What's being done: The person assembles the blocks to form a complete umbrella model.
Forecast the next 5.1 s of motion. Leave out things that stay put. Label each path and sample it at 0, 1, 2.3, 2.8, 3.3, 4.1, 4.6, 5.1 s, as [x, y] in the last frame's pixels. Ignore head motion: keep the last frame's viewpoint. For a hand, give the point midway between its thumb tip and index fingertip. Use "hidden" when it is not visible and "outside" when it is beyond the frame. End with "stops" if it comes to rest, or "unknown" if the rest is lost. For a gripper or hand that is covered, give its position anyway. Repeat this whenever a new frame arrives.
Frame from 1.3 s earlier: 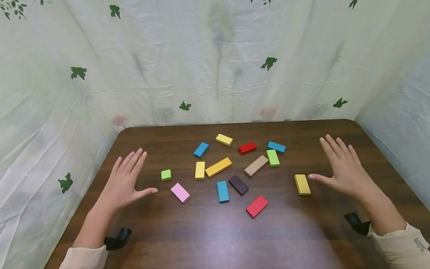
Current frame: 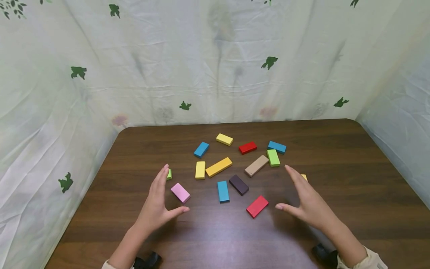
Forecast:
red block: [257, 206] [257, 206] [257, 206] [257, 206] [256, 206] [250, 212] [248, 218] [246, 218]
blue block: [223, 191] [223, 191] [223, 191] [223, 191] [226, 195] [234, 198] [238, 196] [238, 195]
left hand: [172, 188] [198, 193] [214, 191] [215, 192] [219, 194] [226, 198] [230, 196] [230, 193]
right hand: [274, 186] [257, 201] [250, 207] [249, 206] [248, 205] [243, 212] [241, 218] [239, 219]

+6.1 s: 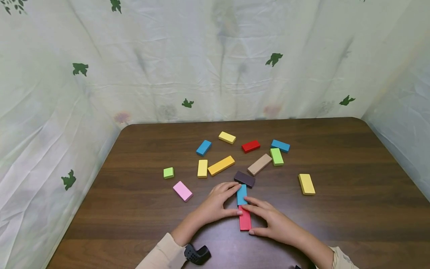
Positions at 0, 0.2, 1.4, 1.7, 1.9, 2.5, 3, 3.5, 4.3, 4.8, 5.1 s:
left hand: [236, 197] [236, 199] [239, 201] [239, 201] [239, 201] [240, 201] [239, 194] [232, 175] [233, 170] [234, 169] [231, 167]

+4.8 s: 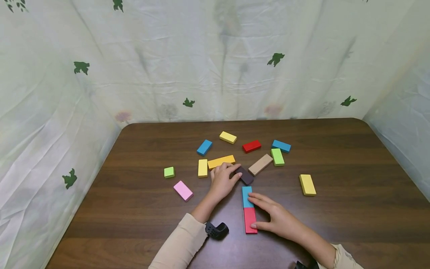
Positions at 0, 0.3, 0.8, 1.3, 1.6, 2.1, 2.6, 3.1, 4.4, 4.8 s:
left hand: [235, 169] [232, 167] [235, 170] [237, 172] [238, 173] [238, 173] [238, 172] [238, 173] [226, 161] [221, 160]

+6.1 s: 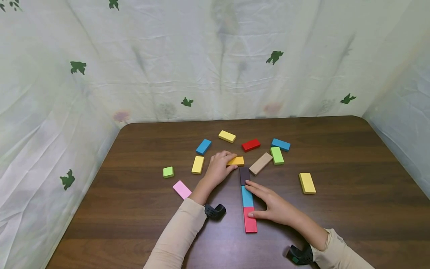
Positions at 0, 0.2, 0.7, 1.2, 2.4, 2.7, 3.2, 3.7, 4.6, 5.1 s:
left hand: [231, 160] [231, 161] [232, 163] [231, 164] [230, 164] [230, 164] [233, 169] [235, 176] [236, 178] unknown

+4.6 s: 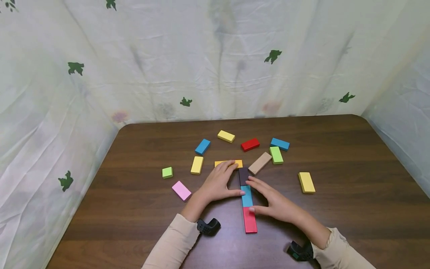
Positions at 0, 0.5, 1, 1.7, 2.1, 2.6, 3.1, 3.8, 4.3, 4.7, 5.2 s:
right hand: [241, 195] [245, 181] [249, 165] [251, 161] stops

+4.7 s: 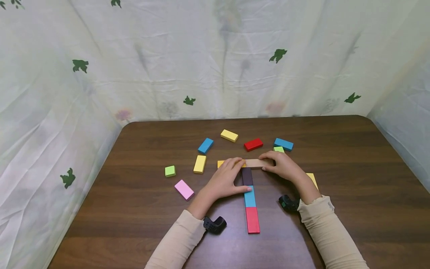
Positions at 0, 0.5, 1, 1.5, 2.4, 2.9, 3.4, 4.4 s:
right hand: [254, 164] [254, 162] [266, 153] [272, 153] [272, 154] [271, 156] stops

